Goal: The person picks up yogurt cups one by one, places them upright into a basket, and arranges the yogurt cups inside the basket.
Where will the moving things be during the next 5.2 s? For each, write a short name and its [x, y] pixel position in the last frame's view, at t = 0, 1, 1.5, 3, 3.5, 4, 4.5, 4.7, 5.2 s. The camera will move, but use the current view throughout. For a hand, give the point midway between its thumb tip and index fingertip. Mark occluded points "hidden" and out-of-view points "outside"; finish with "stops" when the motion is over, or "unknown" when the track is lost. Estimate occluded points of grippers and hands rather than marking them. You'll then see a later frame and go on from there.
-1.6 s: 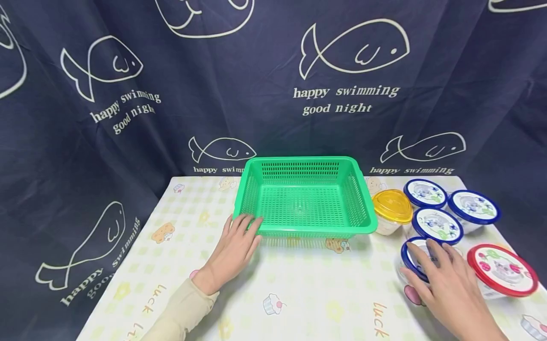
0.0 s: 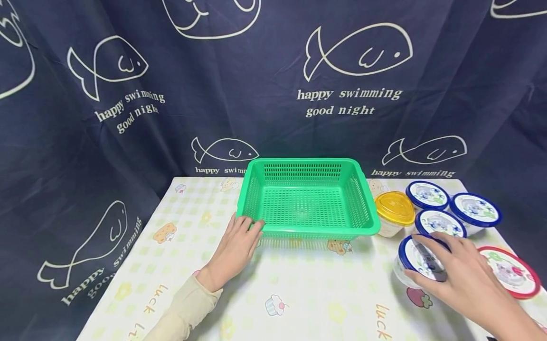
yogurt cup with blue-rimmed lid: [421, 262] [404, 236] [394, 223] [349, 187] [343, 184] [339, 183] stops
right hand: [418, 257] [400, 236] [388, 222] [346, 185] [341, 181] [337, 180] [336, 178] [335, 178] [336, 183]

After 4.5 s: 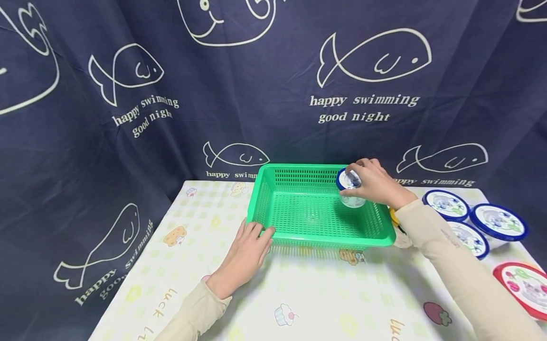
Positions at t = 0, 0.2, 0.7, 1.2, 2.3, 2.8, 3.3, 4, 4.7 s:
yogurt cup with yellow lid: [399, 229] [399, 229] [399, 229] [399, 229] [399, 229] [399, 229] [399, 229] [399, 229] [436, 226]
right hand: [349, 185] [347, 185] [348, 190] [349, 191] [351, 186] [365, 191] [387, 197] [404, 201] [402, 212]

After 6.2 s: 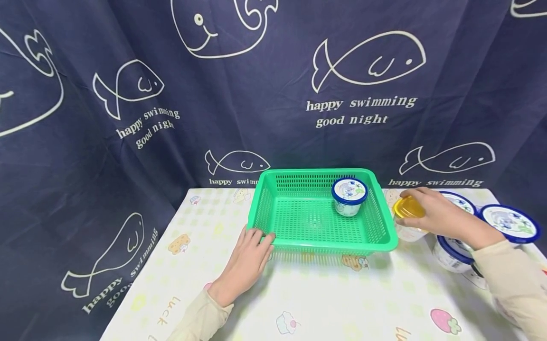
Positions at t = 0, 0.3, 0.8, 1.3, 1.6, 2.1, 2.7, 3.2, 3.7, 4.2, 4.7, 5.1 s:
yogurt cup with yellow lid: [412, 218] [413, 210] [416, 201] [410, 192] [406, 187] [400, 187] [382, 192] [370, 199] [360, 207] [357, 216] [354, 219] [354, 222]
right hand: [405, 210] [408, 204] [411, 195] [406, 187] [404, 182] [396, 182] [377, 187] [365, 195] [355, 204] [351, 212] [349, 217] [348, 220]

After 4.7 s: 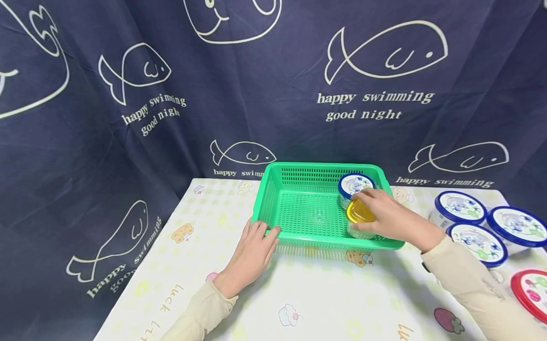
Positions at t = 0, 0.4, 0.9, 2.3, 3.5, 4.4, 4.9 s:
right hand: [357, 214] [355, 217] [356, 216] [385, 211] [436, 222] [489, 252] [509, 263]

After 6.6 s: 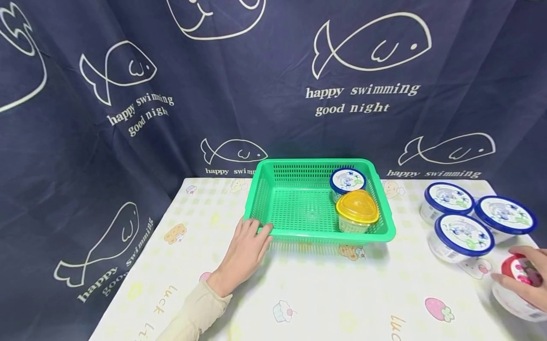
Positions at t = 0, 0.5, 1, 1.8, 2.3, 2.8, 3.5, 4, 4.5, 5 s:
yogurt cup with blue-rimmed lid: [348, 185] [348, 185] [348, 185] [348, 193] [345, 199] [337, 201] [334, 195] stops
yogurt cup with yellow lid: [357, 211] [357, 211] [357, 211] [363, 223] stops
yogurt cup with red-rimmed lid: [521, 286] [497, 259] [471, 232] [375, 185] [330, 178] [313, 182] [312, 185] [311, 185] [314, 188] [316, 194]
left hand: [277, 232] [277, 232] [277, 233] [279, 244] stops
right hand: [508, 260] [477, 241] [456, 219] [367, 178] [325, 173] [307, 178] [303, 180] [302, 181] [302, 186] [304, 191]

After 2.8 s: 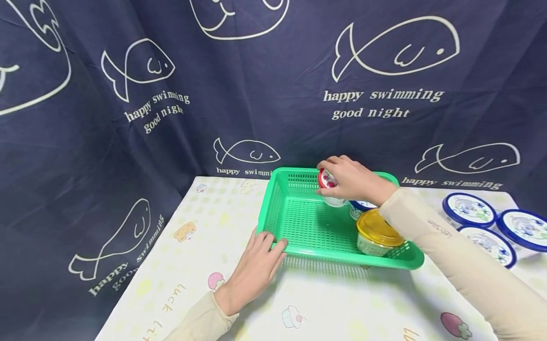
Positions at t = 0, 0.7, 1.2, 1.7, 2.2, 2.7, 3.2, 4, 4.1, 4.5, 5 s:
yogurt cup with red-rimmed lid: [333, 187] [329, 189] [328, 190] [330, 193] [332, 198] stops
right hand: [323, 182] [318, 183] [316, 185] [316, 190] [318, 194] [320, 195] [325, 193] [350, 194] [353, 195] [366, 193] [384, 190]

